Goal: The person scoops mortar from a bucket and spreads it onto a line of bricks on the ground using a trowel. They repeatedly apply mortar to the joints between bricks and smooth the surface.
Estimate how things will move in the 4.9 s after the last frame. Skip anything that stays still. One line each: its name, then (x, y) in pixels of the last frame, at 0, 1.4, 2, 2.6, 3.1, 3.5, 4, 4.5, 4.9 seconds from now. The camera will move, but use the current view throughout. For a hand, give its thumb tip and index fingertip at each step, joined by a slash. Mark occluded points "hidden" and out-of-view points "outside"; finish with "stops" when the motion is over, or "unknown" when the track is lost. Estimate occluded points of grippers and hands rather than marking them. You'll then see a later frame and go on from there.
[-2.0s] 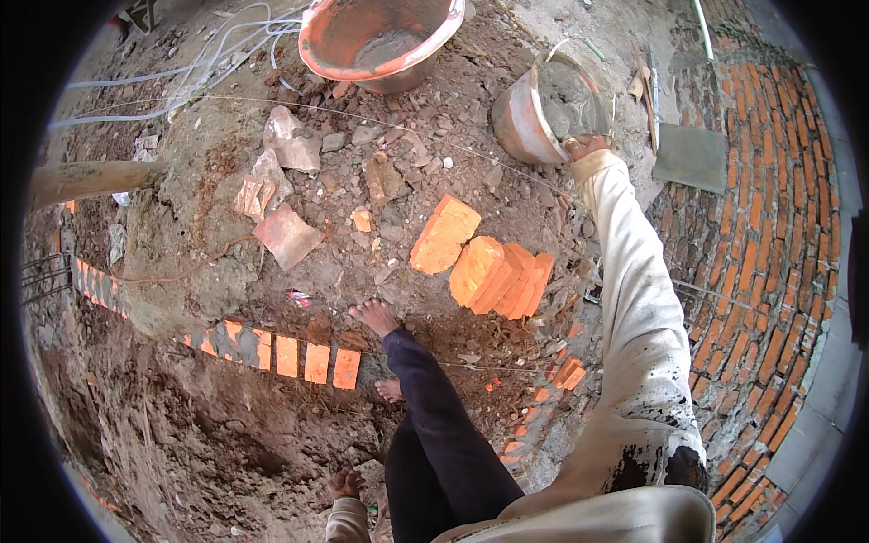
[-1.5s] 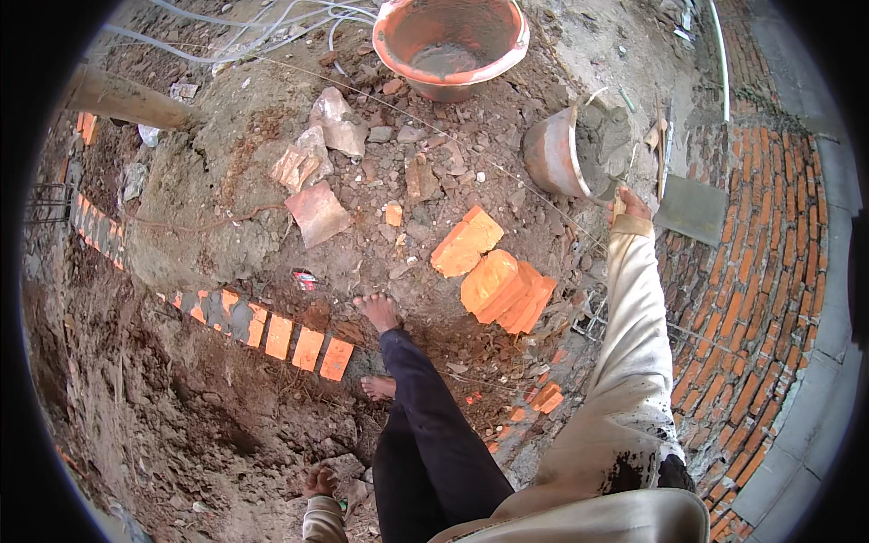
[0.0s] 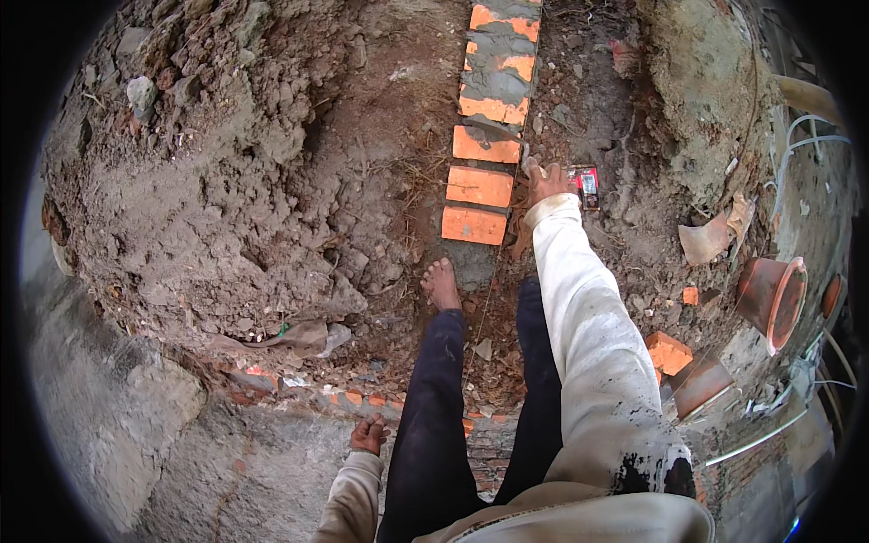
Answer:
metal trowel with wooden handle: (508, 137) (520, 138) (517, 152) (492, 156) (523, 167) (529, 195) (698, 442) (703, 413) (685, 418)
left hand: (380, 421)/(379, 415) (376, 411)/(375, 405) (374, 411)/(374, 405) (373, 407)/(372, 401) (369, 402)/(367, 396) (366, 390)/(365, 381) (359, 309)/(358, 305) (392, 262)/(392, 253) (376, 242)/(384, 234)
right hand: (534, 201)/(538, 163) (549, 201)/(544, 167) (550, 210)/(540, 179) (490, 193)/(491, 186) (529, 198)/(534, 192) (529, 258)/(541, 239) (680, 453)/(680, 454) (688, 429)/(690, 430) (680, 427)/(678, 428)

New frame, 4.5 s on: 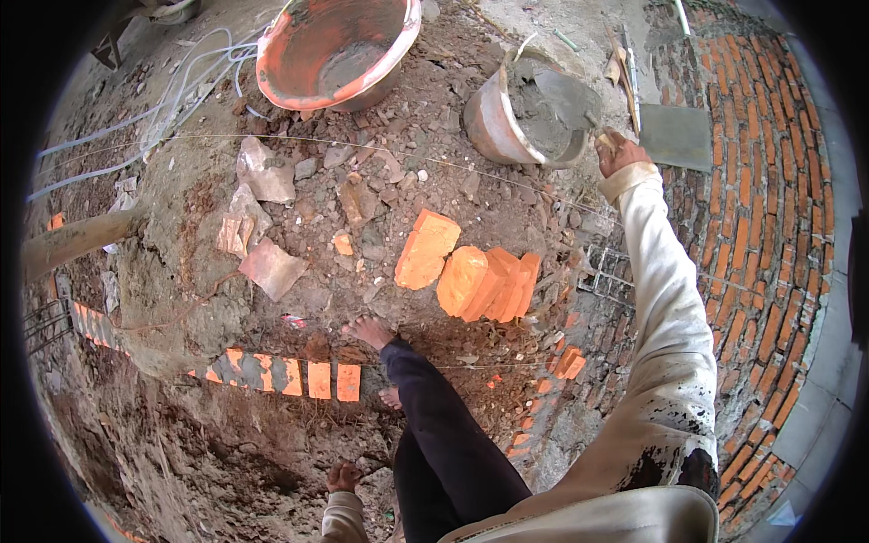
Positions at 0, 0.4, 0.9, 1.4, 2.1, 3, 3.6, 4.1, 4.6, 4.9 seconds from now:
metal trowel with wooden handle: (576, 109) (590, 129) (587, 118) (564, 117) (578, 122) (566, 134) (566, 135) (586, 133) (573, 128) (577, 140)
right hand: (596, 143)/(605, 129) (600, 141)/(606, 139) (601, 139)/(610, 138) (592, 136)/(602, 132) (613, 151)/(617, 135) (605, 157)/(608, 140) (605, 155)/(609, 141) (629, 151)/(631, 143) (597, 146)/(606, 136) (608, 153)/(612, 145)

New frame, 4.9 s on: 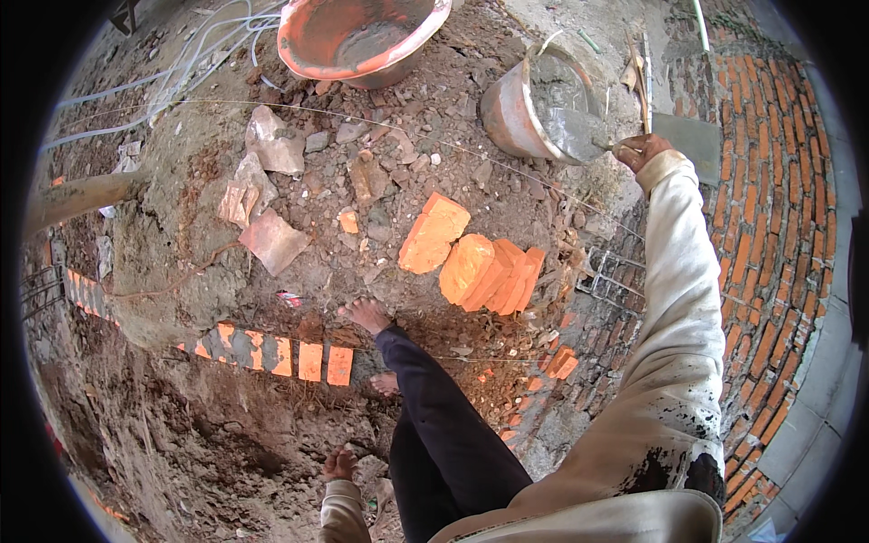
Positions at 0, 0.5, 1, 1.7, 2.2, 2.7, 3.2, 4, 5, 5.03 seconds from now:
metal trowel with wooden handle: (584, 137) (593, 110) (564, 120) (613, 82) (320, 355) (325, 373) (291, 342) (299, 340) stops
left hand: (341, 451)/(341, 445) (344, 452)/(342, 447) (347, 456)/(344, 450) (351, 457)/(349, 453) (415, 471)/(415, 466) (452, 467)/(453, 462) (470, 463)/(472, 458) stops
right hand: (614, 153)/(618, 145) (630, 140)/(630, 137) (570, 132)/(577, 130) (639, 149)/(638, 140) (372, 376)/(368, 359) (349, 376)/(350, 366) (317, 327)/(299, 328) (331, 330)/(310, 328) stops

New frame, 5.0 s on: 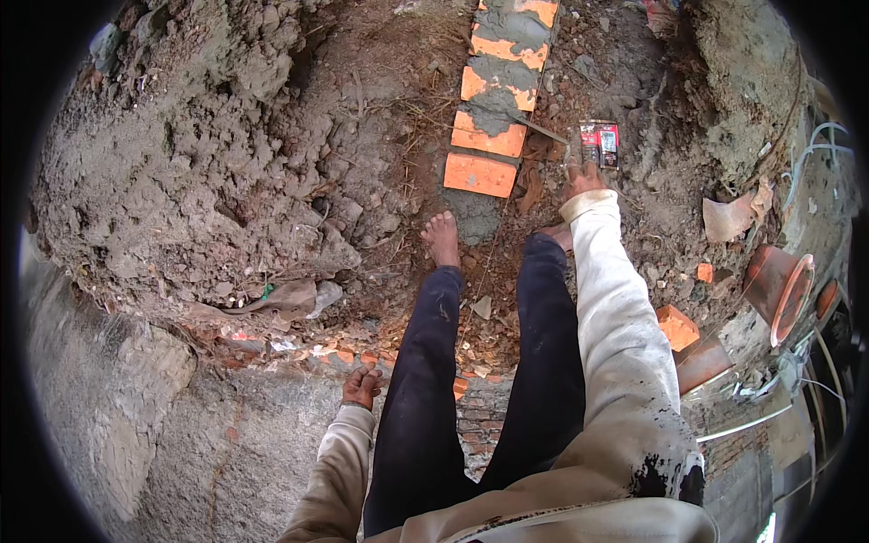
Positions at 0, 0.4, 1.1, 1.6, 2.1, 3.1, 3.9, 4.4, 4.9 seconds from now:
metal trowel with wooden handle: (545, 132) (522, 116) (513, 142) (505, 157) (498, 142) (489, 155) (527, 178) (687, 423) (688, 375)
left hand: (373, 372)/(372, 364) (374, 371)/(374, 364) (369, 368)/(368, 362) (370, 366)/(368, 359) (365, 363)/(364, 355) (366, 359)/(364, 353) (365, 355)/(365, 347) (371, 287)/(369, 277) (382, 247)/(381, 240)
right hand: (568, 190)/(571, 161) (541, 180)/(549, 150) (511, 188)/(523, 182) (495, 200)/(500, 194) (477, 188)/(477, 183) (490, 194)/(499, 197) (517, 232)/(528, 204) (667, 439)/(667, 440) (680, 382)/(680, 385)

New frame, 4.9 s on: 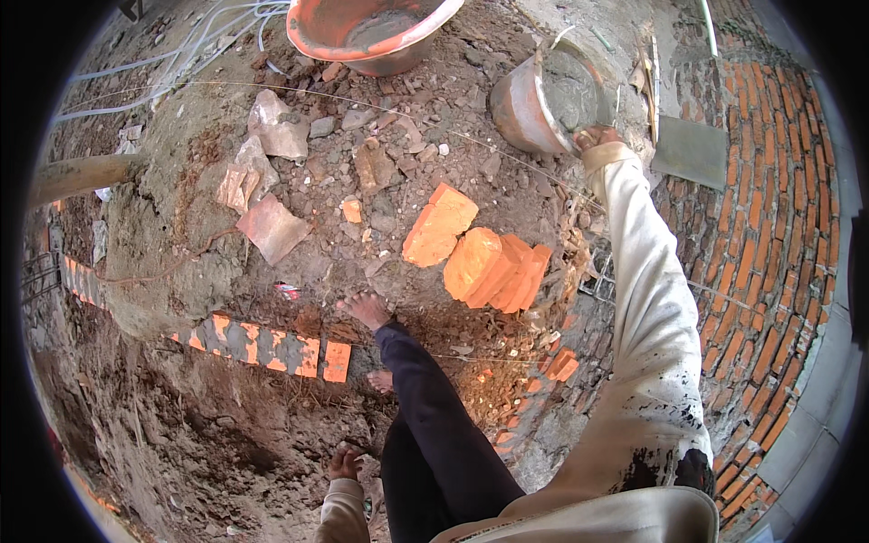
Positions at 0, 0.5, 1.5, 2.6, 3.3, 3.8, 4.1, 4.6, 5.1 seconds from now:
metal trowel with wooden handle: (572, 119) (603, 101) (364, 373) (325, 343) (344, 352) (340, 348) (350, 351) (336, 360) (352, 365)
left hand: (351, 452)/(350, 449) (352, 451)/(351, 448) (453, 466)/(454, 460) (462, 457)/(463, 451) (456, 460)/(457, 454) (453, 462)/(454, 457) (449, 465)/(451, 460) stops
right hand: (577, 139)/(588, 130) (632, 145)/(632, 142) (388, 370)/(384, 365) (363, 332)/(340, 331) (379, 346)/(361, 339) (371, 353)/(366, 340) (373, 356)/(372, 343) (367, 384)/(367, 372) (373, 376)/(372, 363)

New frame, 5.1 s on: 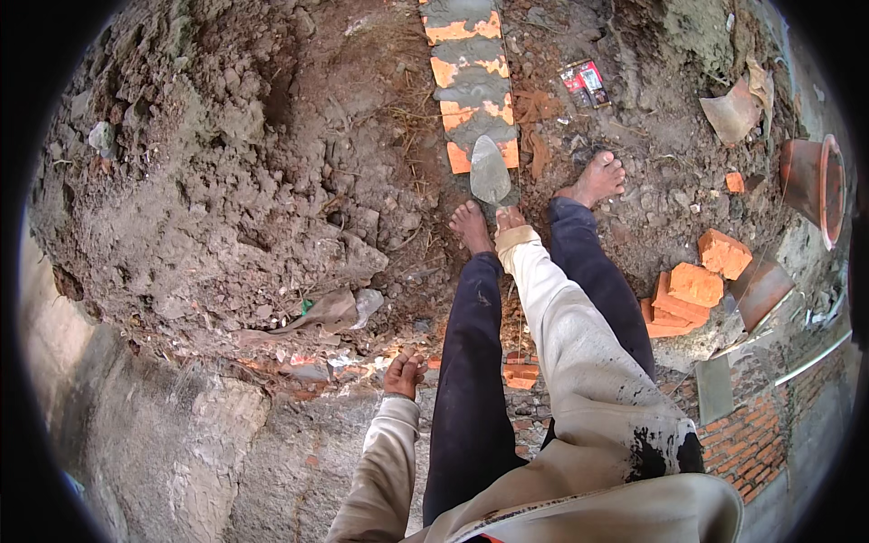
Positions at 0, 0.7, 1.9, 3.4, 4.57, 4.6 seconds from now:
metal trowel with wooden handle: (490, 178) (511, 189) (597, 385) (524, 399) (502, 422) (502, 421)
left hand: (411, 358)/(411, 351) (400, 349)/(398, 339) (348, 344)/(348, 334) (389, 409)/(386, 397) (359, 407)/(359, 399) (360, 406)/(359, 398)
right hand: (494, 211)/(504, 201) (478, 239)/(491, 224) (568, 424)/(581, 412) (514, 426)/(517, 419) (484, 445)/(488, 439) (485, 445)/(488, 439)

